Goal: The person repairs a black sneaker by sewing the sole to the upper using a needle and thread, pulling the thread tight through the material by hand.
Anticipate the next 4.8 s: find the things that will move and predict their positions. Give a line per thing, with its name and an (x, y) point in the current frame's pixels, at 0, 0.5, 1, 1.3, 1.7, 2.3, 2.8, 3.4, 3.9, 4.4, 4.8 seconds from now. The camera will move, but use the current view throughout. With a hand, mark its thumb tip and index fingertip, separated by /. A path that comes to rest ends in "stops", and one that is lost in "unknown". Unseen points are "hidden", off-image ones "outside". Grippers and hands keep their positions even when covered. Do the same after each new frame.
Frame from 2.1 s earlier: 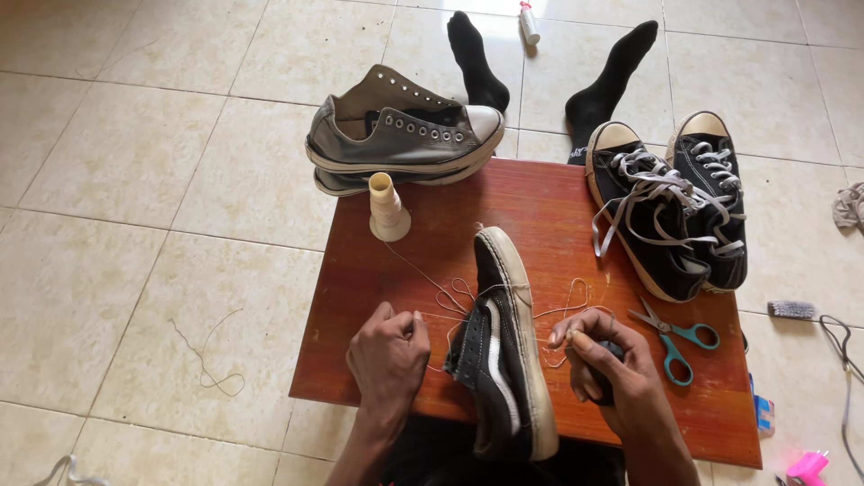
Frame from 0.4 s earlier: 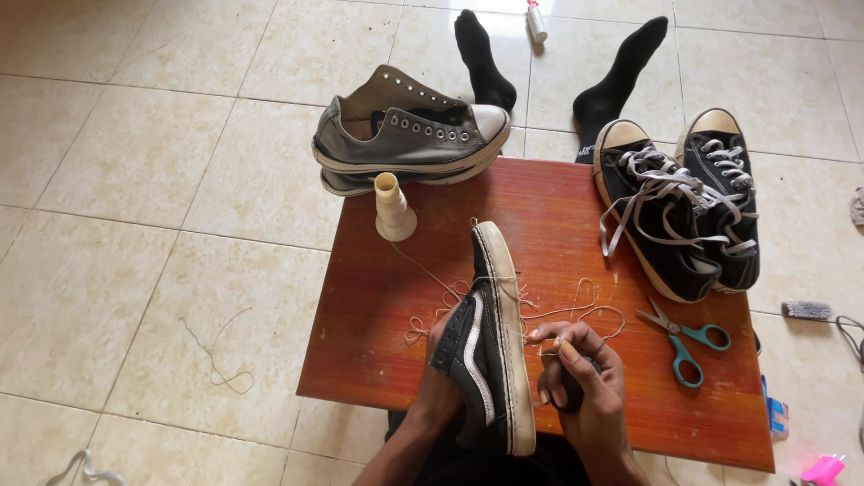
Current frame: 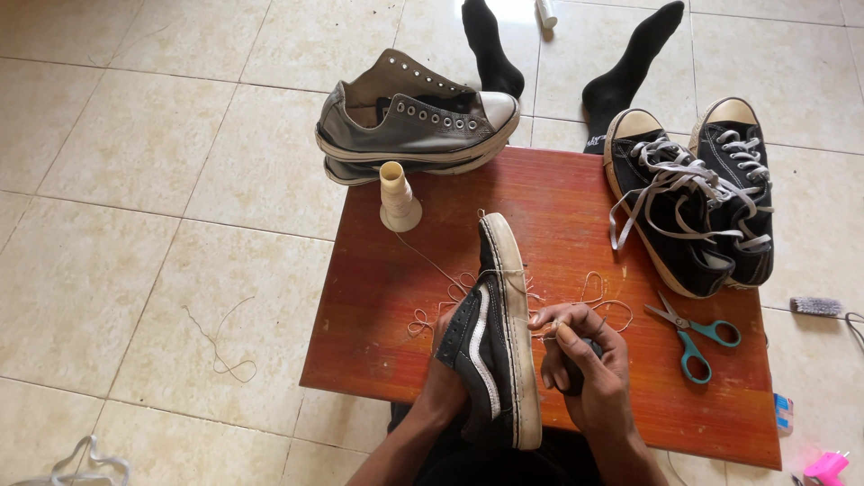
black sneaker with white side stripe: (493, 335) (491, 332) (483, 335) (486, 335) (488, 337) (495, 367) (506, 371) (508, 369) stops
black-handled sewing awl: (575, 367) (572, 359) (562, 347) (554, 347) (556, 351) (573, 383) (569, 374) (559, 366) (585, 372) stops
white sewing thread: (456, 286) (452, 284) (452, 282) (452, 282) (452, 282) (452, 282) (452, 282) (452, 282) (457, 304) stops
left hand: (463, 362)/(451, 376) (425, 370)/(414, 379) (438, 387)/(427, 393) (441, 392)/(430, 397) (476, 389)/(464, 392) (500, 369)/(485, 368) (514, 373)/(509, 360) (517, 360)/(514, 354) (483, 369)/(493, 365) (475, 417)/(473, 416) (470, 375)/(473, 374)
right hand: (564, 328)/(557, 341) (560, 318)/(551, 333) (535, 349)/(526, 317) (527, 345)/(519, 323) (531, 343)/(523, 324) (546, 373)/(540, 365) (555, 365)/(545, 366) (535, 364)/(540, 364) (553, 368)/(558, 368) stops

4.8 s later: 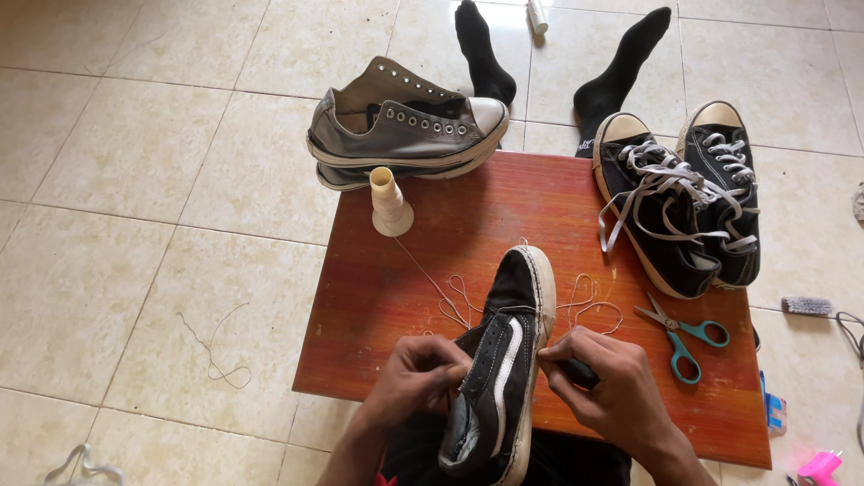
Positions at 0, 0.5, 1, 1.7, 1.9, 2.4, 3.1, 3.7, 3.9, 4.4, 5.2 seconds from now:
black sneaker with white side stripe: (505, 367) (503, 365) (501, 366) (490, 367) (493, 367) (501, 367) (489, 368) stops
black-handled sewing awl: (575, 370) (567, 368) (558, 368) (535, 365) hidden hidden hidden (578, 383) (563, 373) (566, 383) (561, 366)
white sewing thread: (452, 304) (455, 300) (457, 302) (442, 304) (444, 304) (445, 303) (550, 354) (541, 355) (539, 332) (532, 343) (515, 347)
left hand: (462, 373)/(465, 372) (502, 356)/(512, 351) (501, 366)/(506, 366) (472, 366)/(477, 370) (468, 360)/(482, 365) (485, 362)/(499, 350) (484, 357)/(473, 374) (480, 354)/(473, 371) (484, 354)/(475, 371) (478, 351)/(472, 362) (478, 348)/(473, 364)
right hand: (542, 364)/(549, 368) (540, 365)/(548, 366) (539, 367)/(541, 362) (522, 361)/(537, 365) (523, 365)/(541, 358) (540, 365)/(560, 358) (514, 358)/(595, 369) (532, 374)/(541, 350) (524, 357)/(530, 364) (551, 349)/(543, 348) (522, 353)/(529, 368)

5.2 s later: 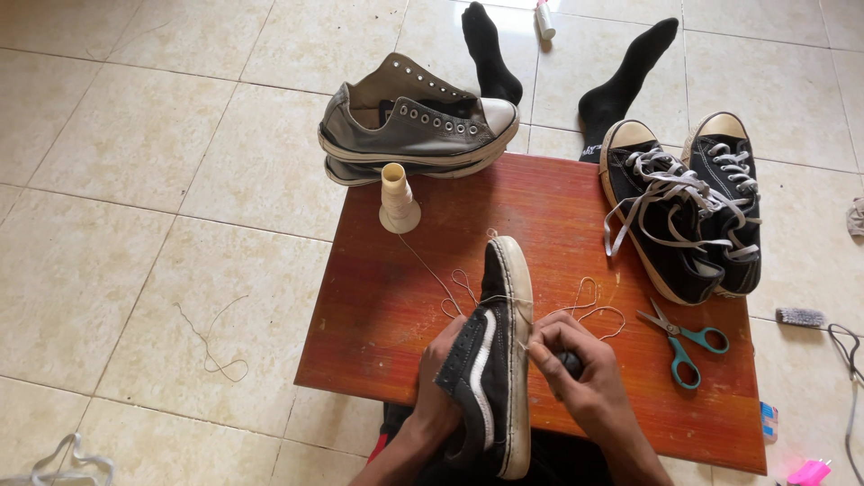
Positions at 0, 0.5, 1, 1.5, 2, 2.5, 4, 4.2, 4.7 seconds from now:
black sneaker with white side stripe: (493, 360) (496, 359) (504, 359) (502, 357) (507, 355) (510, 351) (511, 354) stops
black-handled sewing awl: (570, 363) (575, 365) (591, 368) (592, 358) (592, 362) (617, 356) (581, 359) (580, 358) (573, 362)
white sewing thread: (527, 343) (529, 346) (542, 346) (545, 334) (539, 343) (555, 344) (548, 347) (539, 348) (557, 321)
left hand: (486, 344)/(480, 360) (522, 385)/(491, 355) (507, 363)/(494, 350) (507, 362)/(496, 345) (508, 359)/(505, 359) (510, 354)/(494, 379) (508, 350)/(506, 350) (507, 350)/(509, 345) (514, 354)/(516, 339)
right hand: (531, 349)/(537, 365) (542, 346)/(543, 361) (559, 348)/(551, 350) (563, 340)/(557, 346) (545, 360)/(541, 368) (578, 339)/(572, 345) (543, 361)/(548, 352) (539, 360)/(546, 351) (544, 367)/(570, 362)

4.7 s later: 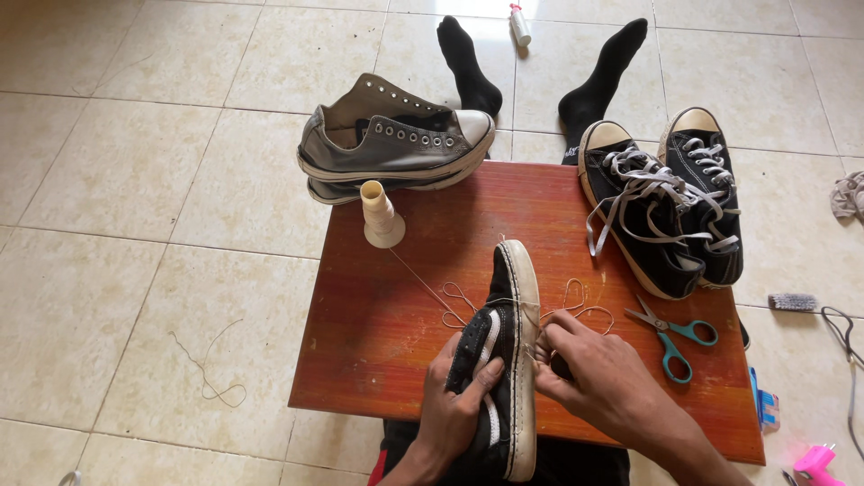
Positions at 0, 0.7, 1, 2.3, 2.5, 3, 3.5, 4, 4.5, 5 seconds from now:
black-handled sewing awl: (560, 364) (635, 361) (630, 350) (787, 390) (840, 422) (653, 371) (575, 375) (596, 360) (575, 362) (572, 366)
white sewing thread: (543, 324) (556, 354) (559, 348) (604, 346) (623, 352) (571, 367) (532, 344) (543, 353) (541, 349) (527, 344)
left hand: (499, 361)/(501, 345) (495, 360)/(494, 339) (496, 359)/(496, 340) (491, 359)/(491, 339) (492, 358)/(491, 344) (491, 359)/(491, 335) (493, 357)/(491, 339) (494, 358)/(492, 338) (493, 358)/(493, 340) (487, 358)/(486, 336)
right hand: (533, 371)/(558, 365) (599, 368)/(616, 372) (597, 355)/(611, 356) (748, 364)/(738, 349) (851, 372)/(853, 357) (607, 345)/(606, 333) (533, 353)/(533, 356) (560, 337)/(550, 298) (543, 359)/(555, 339) (526, 361)/(529, 366)

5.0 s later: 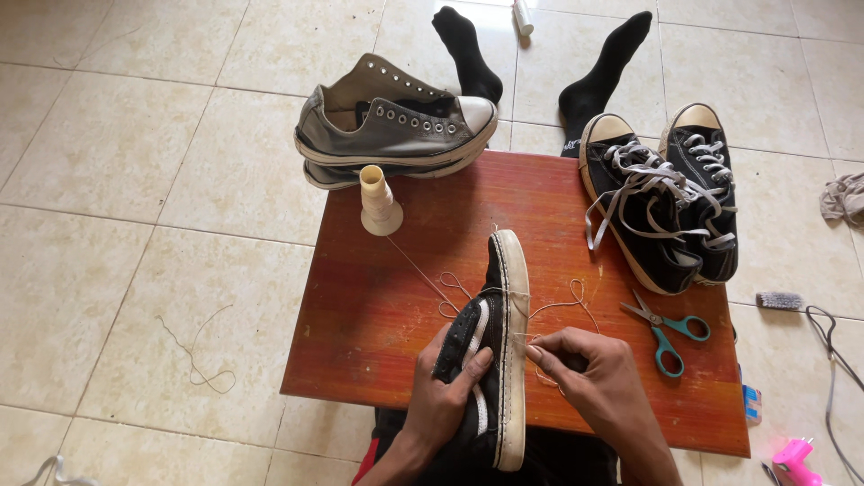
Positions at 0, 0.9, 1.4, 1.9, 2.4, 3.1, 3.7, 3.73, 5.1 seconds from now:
black-handled sewing awl: (572, 360) (777, 354) (762, 370) (594, 366) (600, 366) (608, 366) (541, 361) (540, 361) (635, 385)
white sewing thread: (528, 337) (561, 335) (539, 329) (529, 325) (526, 338) (541, 348) (519, 325) (519, 325) (561, 347)
left hand: (489, 350)/(487, 328) (476, 348)/(462, 290) (462, 345)/(460, 299) (462, 343)/(461, 299) (461, 343)/(460, 300) (464, 346)/(463, 302) (472, 348)/(470, 305) (474, 349)/(471, 306) (415, 306)/(397, 327)
right hand: (527, 354)/(528, 360) (760, 325)/(739, 334) (741, 332)/(787, 243) (541, 350)/(547, 336) (551, 365)/(551, 375) (566, 342)/(578, 318) (515, 334)/(518, 330) (516, 335)/(519, 331) (628, 338)/(621, 353)

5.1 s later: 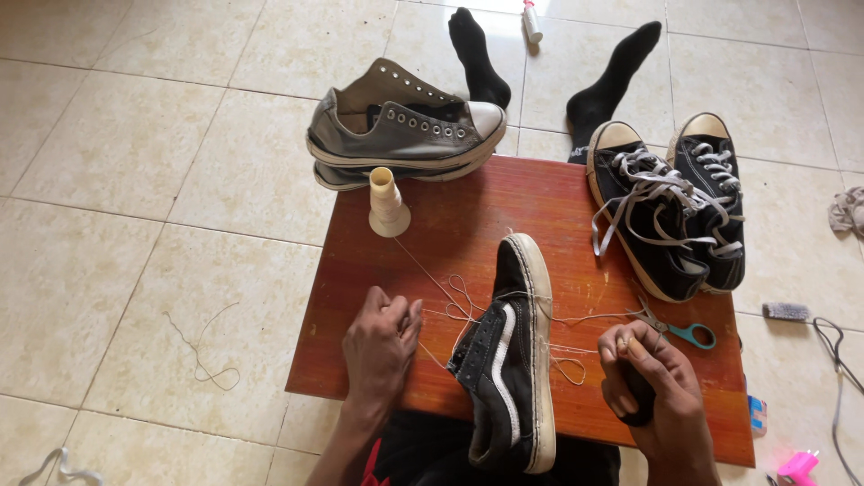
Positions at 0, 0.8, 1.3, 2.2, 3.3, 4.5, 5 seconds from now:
black sneaker with white side stripe: (510, 356) (535, 356) (548, 353) (506, 360) (517, 362) (554, 359) (566, 365)
black-handled sewing awl: (637, 389) (596, 397) (611, 393) (614, 409) (654, 356) (633, 360) (661, 432)
white sewing thread: (564, 350) (477, 328) (465, 322) (560, 352) (580, 347) (474, 334) (481, 337)
left hand: (420, 306)/(401, 327) (489, 351)/(480, 351) (549, 365)/(553, 346) (496, 344)/(486, 358) (504, 349)/(487, 363) (576, 410)/(556, 403) (588, 416)/(573, 401)
right hand: (631, 342)/(624, 357) (605, 360)/(590, 367) (620, 355)/(608, 363) (616, 372)/(606, 381) (617, 323)/(615, 312) (581, 356)/(592, 376) (613, 429)/(633, 445)

